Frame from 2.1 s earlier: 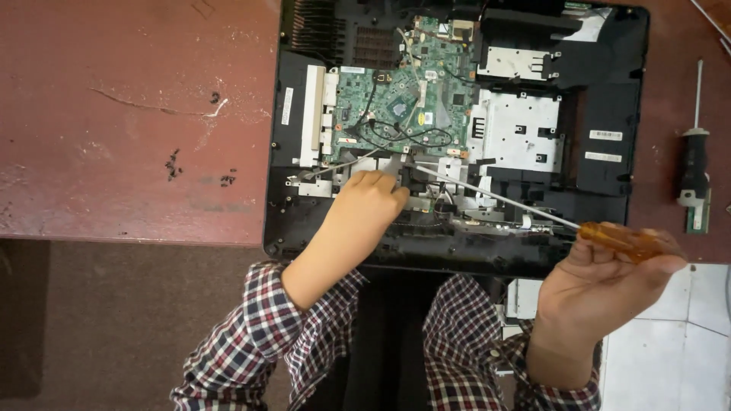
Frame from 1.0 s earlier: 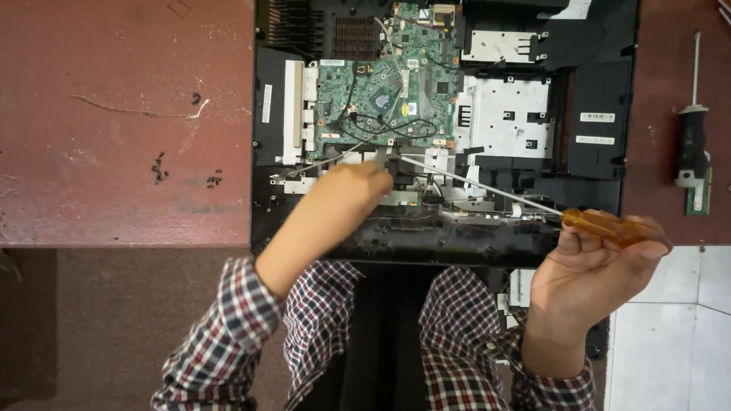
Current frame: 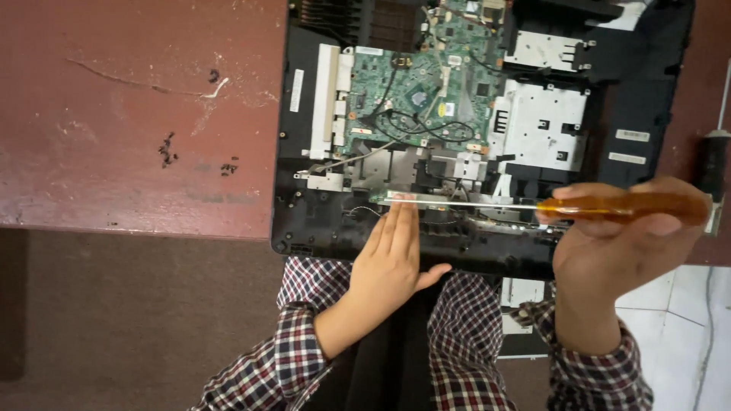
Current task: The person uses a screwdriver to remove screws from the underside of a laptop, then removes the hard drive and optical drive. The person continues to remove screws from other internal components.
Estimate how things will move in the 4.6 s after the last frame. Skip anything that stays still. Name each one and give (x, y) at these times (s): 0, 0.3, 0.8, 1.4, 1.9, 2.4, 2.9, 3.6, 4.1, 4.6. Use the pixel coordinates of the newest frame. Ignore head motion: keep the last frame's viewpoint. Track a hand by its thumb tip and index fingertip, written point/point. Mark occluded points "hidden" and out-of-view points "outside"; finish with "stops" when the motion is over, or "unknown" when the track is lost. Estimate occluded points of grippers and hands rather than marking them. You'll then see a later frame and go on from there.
long screwdriver with orange handle: (548, 208) (517, 199) (506, 186) (506, 189) (478, 221) (437, 235) (416, 239) (412, 257) (393, 233) (401, 242)
left hand: (454, 267)/(414, 209) (454, 270)/(414, 209) (454, 271)/(414, 208) (454, 270)/(415, 208) (455, 268)/(415, 208) (455, 268)/(415, 207) (454, 269)/(414, 206) (453, 268)/(417, 213) (445, 269)/(417, 210) (424, 248)/(419, 210)
right hand: (660, 220)/(644, 193) (605, 210)/(600, 177) (585, 192)/(580, 163) (584, 192)/(581, 162) (507, 246)/(536, 200) (437, 263)/(455, 254) (432, 278)/(436, 247) (425, 278)/(390, 218) (382, 305)/(367, 285) (388, 312)/(394, 288)

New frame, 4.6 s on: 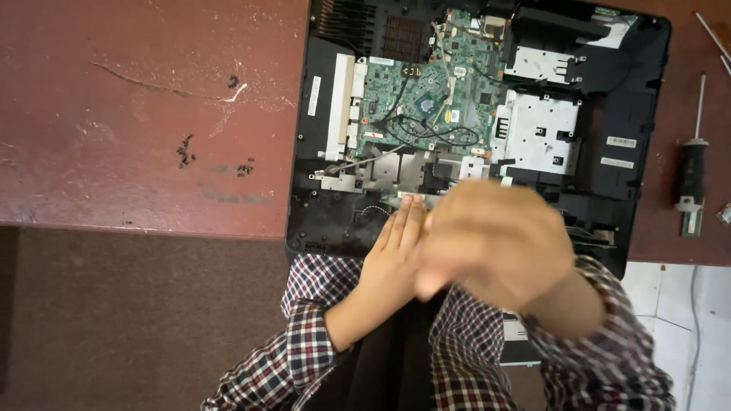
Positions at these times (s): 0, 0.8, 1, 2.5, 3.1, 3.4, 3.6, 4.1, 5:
long screwdriver with orange handle: (423, 229) (444, 243) hidden (458, 227) (448, 241) (442, 249) hidden hidden (431, 240)
left hand: (432, 246)/(426, 210) (424, 239)/(424, 208) (446, 272)/(420, 213) (447, 265)/(423, 210) (458, 265)/(420, 233) (448, 257)/(429, 213) (454, 267)/(422, 243) (453, 264)/(430, 212) (452, 271)/(427, 230)
right hand: (426, 281)/(426, 264) (407, 298)/(450, 233) (435, 262)/(416, 241) (458, 247)/(459, 207) (496, 254)/(431, 243) (419, 270)/(440, 243) (440, 227)/(425, 225) (430, 234)/(410, 235) (440, 253)/(397, 208)

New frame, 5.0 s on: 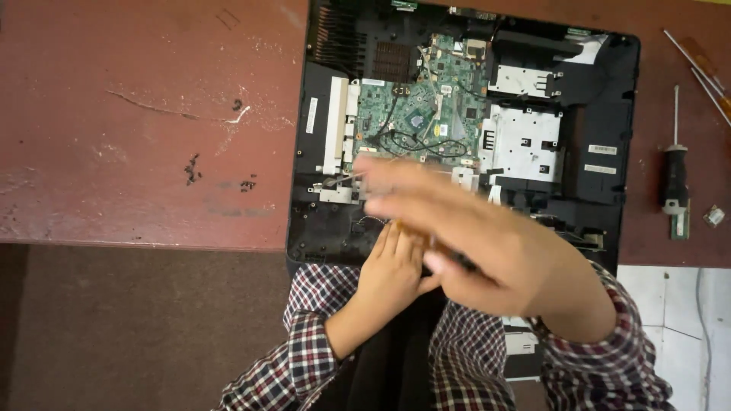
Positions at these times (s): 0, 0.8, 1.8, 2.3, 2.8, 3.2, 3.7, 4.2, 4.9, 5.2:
long screwdriver with orange handle: (413, 232) (480, 157) (318, 118) (328, 125) (337, 126) (338, 128) (346, 124) (378, 150) (439, 192) (578, 213)
small black screw: hidden hidden (224, 103) (233, 109) (244, 107) (257, 107) (257, 111) (258, 116) (287, 141) (384, 202)
left hand: (446, 275)/(421, 236) (429, 238)/(418, 218) (417, 219)/(420, 214) (268, 155)/(269, 150) (234, 112)/(236, 114) (244, 100)/(249, 109) (225, 97)/(226, 102) (265, 131)/(256, 124) (285, 138)/(286, 140) (354, 193)/(384, 199)
right hand: (423, 245)/(381, 204) (505, 168)/(489, 186) (352, 136)/(349, 114) (365, 138)/(362, 120) (374, 141)/(371, 124) (374, 145)/(371, 127) (390, 139)/(384, 122) (437, 167)/(429, 147) (529, 227)/(516, 197) (634, 220)/(637, 179)

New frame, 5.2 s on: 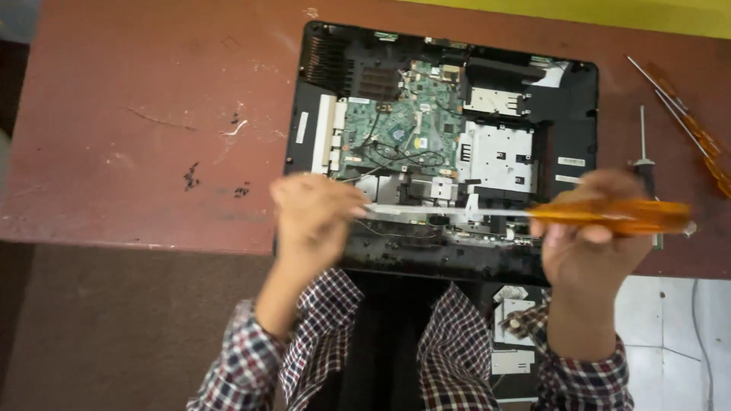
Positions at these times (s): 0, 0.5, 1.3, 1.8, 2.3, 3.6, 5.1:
long screwdriver with orange handle: (533, 213) (562, 202) (551, 203) (537, 196) (523, 207) (480, 214) hidden
small black screw: (365, 208) (430, 223) (438, 211) (433, 208) (430, 209) hidden hidden
left hand: (337, 199)/(363, 204) (426, 222)/(425, 220) (420, 251)/(414, 233) (418, 249)/(413, 233) (417, 248)/(413, 234) (412, 223)/(446, 211) (421, 214)/(452, 217)
right hand: (581, 218)/(582, 182) (529, 202)/(500, 212) (506, 200)/(484, 212) (494, 197)/(471, 209) (475, 206)/(460, 215) (488, 225)/(465, 212) (516, 222)/(479, 196)

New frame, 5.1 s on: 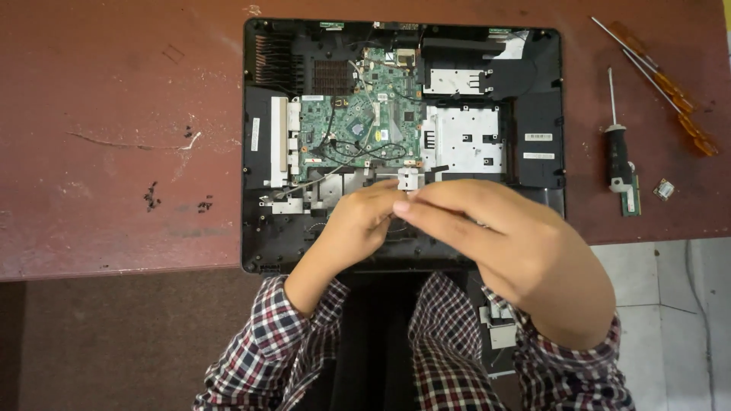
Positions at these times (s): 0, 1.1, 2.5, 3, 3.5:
long screwdriver with orange handle: hidden (421, 206) (424, 221) (535, 201) (587, 162)
left hand: (382, 209)/(412, 210) (395, 201)/(407, 209) (390, 210)/(416, 208) (322, 263)/(303, 238) (323, 278)/(289, 237)
right hand: (455, 219)/(410, 198) (409, 212)/(439, 196) (413, 224)/(424, 213) (611, 218)/(619, 189) (578, 195)/(598, 179)

